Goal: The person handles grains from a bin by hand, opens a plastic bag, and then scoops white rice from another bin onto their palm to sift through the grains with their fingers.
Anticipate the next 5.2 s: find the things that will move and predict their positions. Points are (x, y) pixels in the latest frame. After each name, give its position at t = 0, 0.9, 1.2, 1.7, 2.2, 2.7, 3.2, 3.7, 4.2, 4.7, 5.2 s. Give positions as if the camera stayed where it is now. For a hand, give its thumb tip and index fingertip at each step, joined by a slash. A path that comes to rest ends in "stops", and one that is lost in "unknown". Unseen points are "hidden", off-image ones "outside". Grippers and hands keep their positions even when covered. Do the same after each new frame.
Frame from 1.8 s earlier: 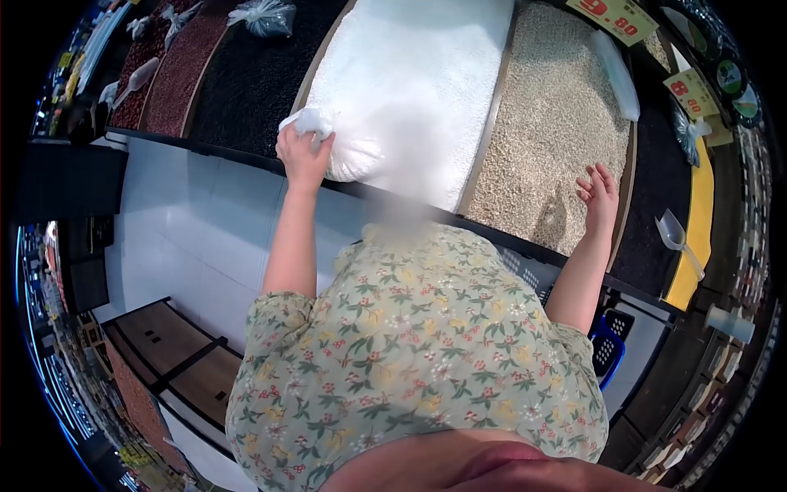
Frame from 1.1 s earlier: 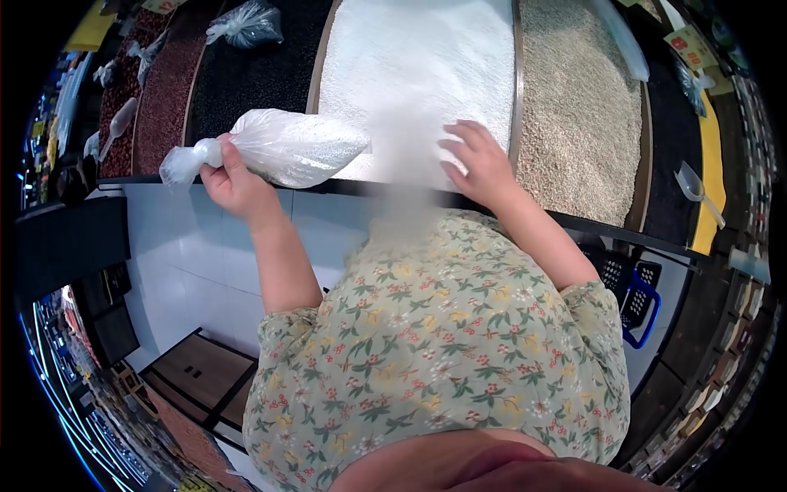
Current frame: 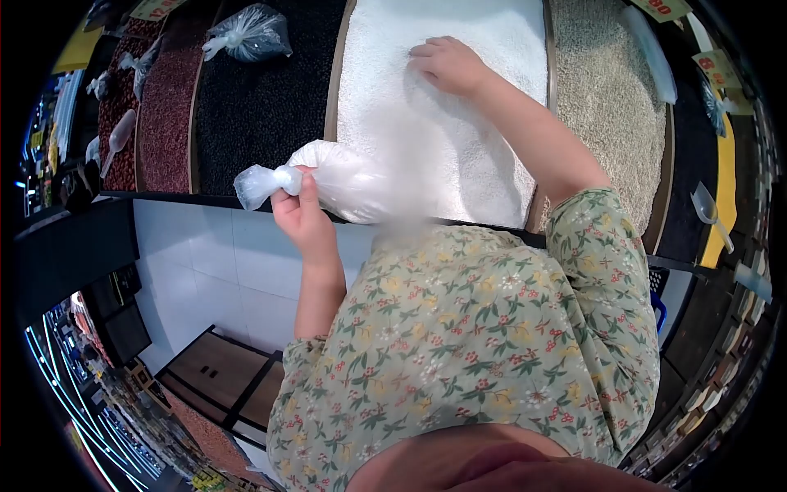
clear plastic bag: (338, 182) (376, 211) (382, 209) (446, 213) (452, 227) (442, 224) (449, 233) (444, 229) (442, 236) stops
left hand: (306, 176)/(305, 170) (328, 203)/(325, 196) (341, 201)/(338, 193) (415, 207)/(407, 202) (461, 231)/(452, 215) (452, 247)/(455, 222) (464, 243)/(467, 230) (454, 238)/(457, 229) (456, 252)/(460, 241) (468, 258)/(474, 253) (462, 252)/(466, 244)
right hand: (429, 74)/(413, 68) (429, 173)/(423, 160) (434, 79)/(422, 72) (457, 177)/(447, 162) (467, 211)/(459, 199) (453, 220)/(459, 213) (457, 232)/(462, 220) (462, 204)/(458, 198) (461, 216)/(466, 211) (459, 227)/(466, 213) (455, 219)/(457, 206)

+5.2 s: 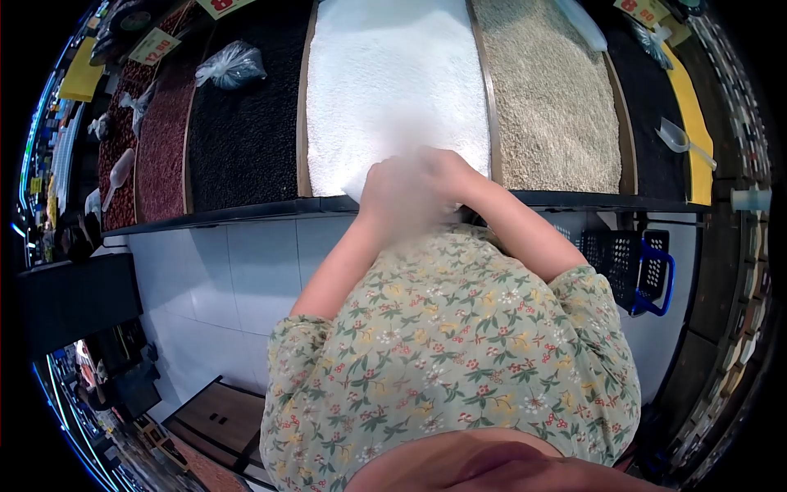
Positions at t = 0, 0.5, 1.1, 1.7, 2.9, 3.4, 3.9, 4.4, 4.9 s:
clear plastic bag: (403, 191) (399, 189) (390, 190) (409, 185) (381, 158) (370, 169) (381, 160) (383, 157) (385, 143)
left hand: (421, 196)/(422, 185) (414, 191)/(413, 180) (409, 201)/(408, 189) (402, 190)/(400, 162) (305, 162)/(310, 169) (315, 168)/(320, 174) (357, 176)/(355, 179) (309, 182)/(303, 173) (323, 182)/(330, 185)
right hand: (414, 178)/(416, 170) (412, 177)/(416, 162) (408, 183)/(409, 168) (405, 168)/(401, 152) (461, 124)/(459, 122) (432, 189)/(424, 163) (357, 209)/(358, 197) (380, 159)/(379, 146) (385, 95)/(388, 99)

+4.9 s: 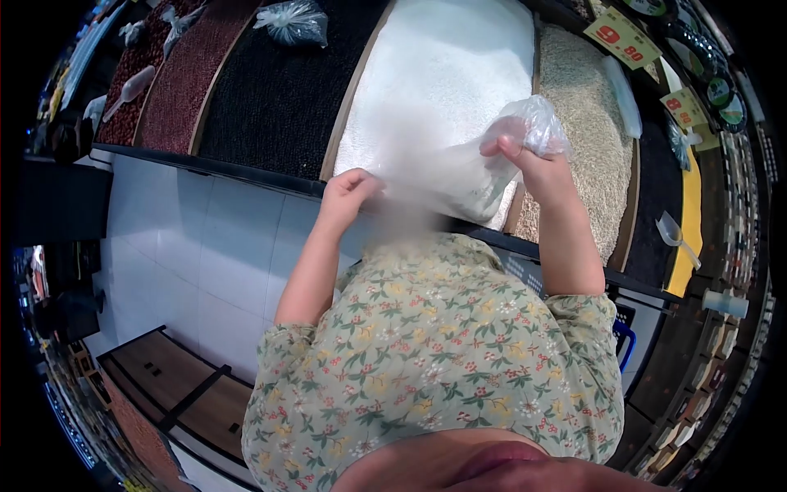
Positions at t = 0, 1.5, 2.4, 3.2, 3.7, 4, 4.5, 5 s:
clear plastic bag: (461, 172) (434, 58) (438, 8) outside outside outside (481, 121) (500, 177)
left hand: (373, 181)/(378, 186) (416, 99)/(396, 108) outside outside outside outside (443, 174)/(429, 147) (458, 223)/(469, 203)
right hand: (496, 136)/(492, 139) (500, 3)/(492, 11) (502, 4)/(492, 9) (491, 32)/(479, 42) (552, 21)/(520, 7) (577, 35)/(548, 8) (472, 224)/(454, 210) (540, 178)/(619, 136)

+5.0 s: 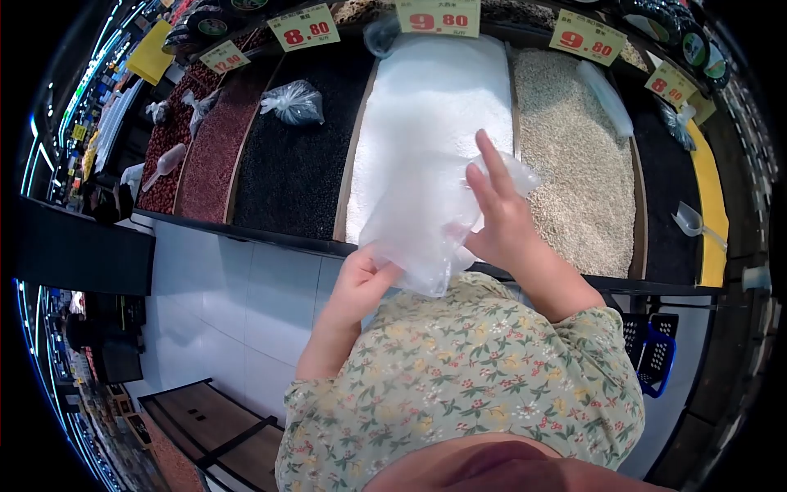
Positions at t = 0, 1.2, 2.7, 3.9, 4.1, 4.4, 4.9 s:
clear plastic bag: (428, 219) (435, 243) (468, 82) stops
left hand: (396, 260)/(407, 244) (406, 274)/(416, 244) (392, 126)/(386, 118) (366, 157)/(397, 144) (363, 160)/(396, 145) (358, 164)/(389, 147) (362, 167)/(394, 149)
right hand: (459, 213)/(483, 163) (490, 234)/(484, 220) (506, 89)/(519, 87) (467, 156)/(463, 145) (457, 162)/(455, 148) (442, 177)/(440, 167) (402, 204)/(401, 197)

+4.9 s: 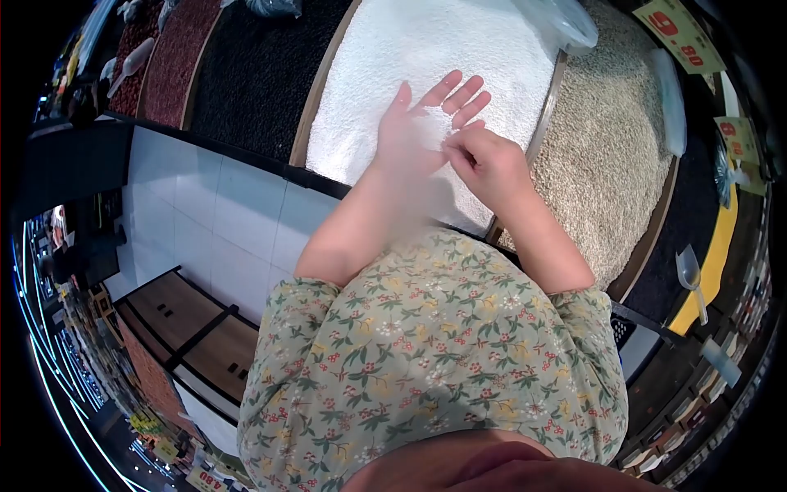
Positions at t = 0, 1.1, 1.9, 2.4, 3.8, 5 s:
handful of white grains: (428, 129) (427, 131) hidden hidden hidden (391, 131)
right hand: (451, 150)/(453, 142) (488, 134)/(489, 125) (466, 138)/(465, 128) (469, 146)/(467, 136) (505, 134)/(497, 134) outside

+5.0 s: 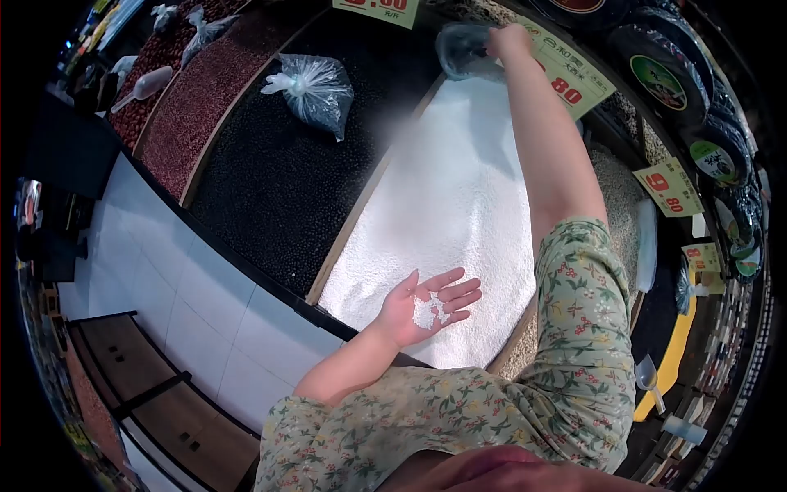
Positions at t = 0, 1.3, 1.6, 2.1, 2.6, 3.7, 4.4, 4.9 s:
handful of white grains: (428, 311) (457, 315) (473, 318) (477, 321) (480, 324) (476, 325) stops
left hand: (414, 267)/(463, 271) (437, 272)/(491, 253) (445, 266)/(510, 265) (467, 270)/(516, 269) (471, 269)/(527, 278) (452, 265)/(520, 271) (460, 276)/(510, 275) (460, 274)/(511, 275)
right hand: (491, 34)/(499, 36) (513, 312)/(512, 299) (503, 320)/(507, 315) (494, 313)/(495, 307) (502, 317)/(503, 311) (522, 315)/(523, 310) (506, 318)/(503, 313) (503, 320)/(505, 313)

